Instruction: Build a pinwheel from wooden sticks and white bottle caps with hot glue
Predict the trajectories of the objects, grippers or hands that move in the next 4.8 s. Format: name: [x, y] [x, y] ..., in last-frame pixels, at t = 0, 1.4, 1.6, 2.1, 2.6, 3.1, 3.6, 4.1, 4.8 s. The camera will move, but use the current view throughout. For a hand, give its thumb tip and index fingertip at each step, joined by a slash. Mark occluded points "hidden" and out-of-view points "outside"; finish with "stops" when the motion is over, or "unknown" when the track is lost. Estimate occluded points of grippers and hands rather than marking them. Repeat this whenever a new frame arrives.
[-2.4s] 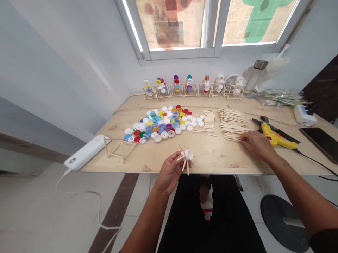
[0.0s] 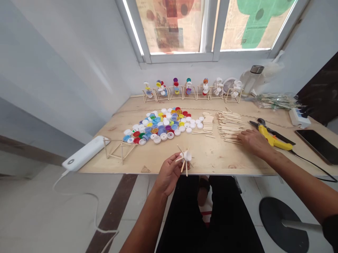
white cap pinwheel with stick spokes: [186, 156] [186, 156] [185, 157] [185, 157] [187, 158] [188, 160] [191, 161] stops
wooden axle stick: hidden [207, 150] [200, 154] [198, 158] [198, 159] [198, 160] [201, 163] [203, 162] [194, 161]
left hand: [185, 158]/[187, 155] [185, 158]/[186, 155] [184, 158]/[186, 156] [184, 158]/[186, 155] [185, 160]/[186, 155] [187, 161]/[187, 155] [192, 165]/[192, 158] stops
right hand: [240, 139]/[241, 142] [220, 150]/[219, 152] [211, 155]/[210, 158] [208, 159]/[208, 162] [206, 159]/[206, 162] [202, 157]/[201, 163] [203, 165]/[201, 169] [203, 163]/[203, 168] [202, 164]/[206, 174]

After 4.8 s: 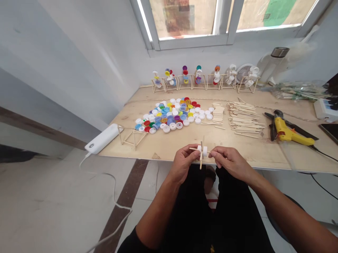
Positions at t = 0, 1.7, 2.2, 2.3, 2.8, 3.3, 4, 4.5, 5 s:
white cap pinwheel with stick spokes: [202, 150] [196, 151] [193, 149] [193, 149] [193, 148] [202, 154] [210, 156] [206, 155] [205, 154]
wooden axle stick: [203, 151] [200, 152] [195, 150] [195, 150] [195, 149] [203, 155] [203, 155] [202, 155] [198, 155]
left hand: [200, 152]/[200, 147] [189, 146]/[193, 148] [186, 145]/[188, 148] [186, 144]/[188, 147] [188, 144]/[190, 148] [194, 147]/[199, 151] [209, 162]/[206, 153] [204, 159]/[203, 153] [202, 158]/[202, 151]
right hand: [211, 153]/[214, 164] [207, 153]/[206, 166] [253, 171]/[253, 189] [270, 183]/[264, 194] [271, 200]/[263, 196] [212, 163]/[208, 160] [216, 162]/[214, 165] stops

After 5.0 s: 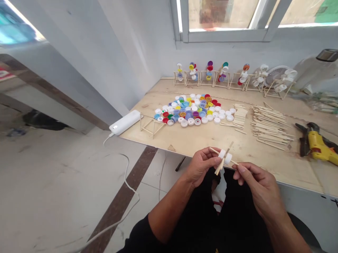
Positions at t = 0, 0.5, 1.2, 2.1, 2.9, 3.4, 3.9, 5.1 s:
white cap pinwheel with stick spokes: [225, 156] [217, 152] [212, 151] [178, 136] [180, 132] [177, 127] [179, 127] [183, 129]
wooden axle stick: [224, 156] [218, 152] [213, 151] [205, 145] [160, 141] stops
left hand: [223, 160]/[222, 153] [212, 155]/[210, 147] [210, 154]/[208, 144] [176, 139]/[174, 136] [179, 133]/[181, 129] [173, 129]/[175, 129] [176, 130]/[177, 130] [180, 133]/[180, 128]
right hand: [238, 167]/[234, 172] [228, 161]/[225, 165] [224, 158]/[220, 162] [212, 147]/[211, 151] [205, 144]/[202, 144] stops

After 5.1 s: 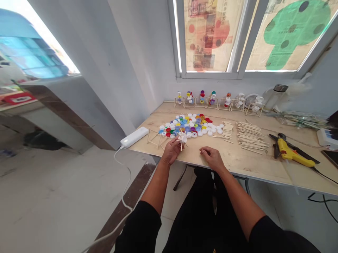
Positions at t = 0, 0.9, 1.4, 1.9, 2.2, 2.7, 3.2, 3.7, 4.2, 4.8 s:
white cap pinwheel with stick spokes: [183, 138] [202, 143] [204, 144] [206, 144] [206, 144] [206, 144] [198, 141] stops
left hand: [181, 142]/[180, 139] [199, 143]/[201, 142] [203, 143]/[204, 143] [201, 143]/[203, 141] [205, 147]/[205, 143] [206, 145]/[206, 143] [197, 140]/[199, 141] stops
right hand: [202, 151]/[199, 152] [207, 146]/[206, 143] [210, 144]/[209, 142] [212, 145]/[209, 145] [212, 145]/[209, 146] [211, 146]/[209, 146] [214, 142]/[212, 141] [210, 141]/[209, 138] [217, 142]/[216, 139] [225, 146]/[224, 146]

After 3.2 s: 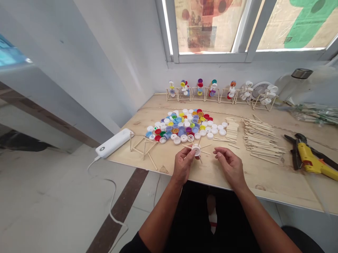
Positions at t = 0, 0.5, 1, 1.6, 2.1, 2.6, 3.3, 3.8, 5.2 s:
bunch of white bottle caps: [215, 129] [215, 129] [215, 129] [215, 129] [215, 129] [215, 129] [215, 129] [215, 129] [207, 135]
right hand: [218, 153]/[214, 150] [212, 147]/[211, 142] [220, 148]/[219, 144] [232, 155]/[229, 153] [236, 149]/[233, 148] [231, 149]/[229, 148] [231, 147]/[229, 146] [228, 137]/[226, 131] [207, 128]/[208, 128]

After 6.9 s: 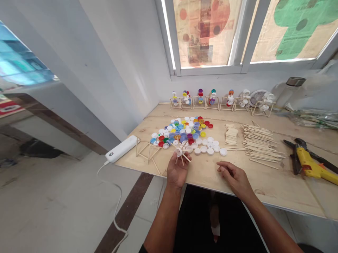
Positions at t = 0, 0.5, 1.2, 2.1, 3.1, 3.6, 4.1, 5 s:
white cap pinwheel with stick spokes: [181, 151] [185, 146] [193, 152] [210, 162] [212, 165] [211, 164] stops
left hand: [176, 152]/[181, 152] [181, 147]/[184, 146] [190, 151]/[192, 151] [211, 164]/[208, 158] [215, 169]/[213, 164] [213, 168]/[212, 162] [214, 168]/[212, 163] [213, 168]/[210, 164]

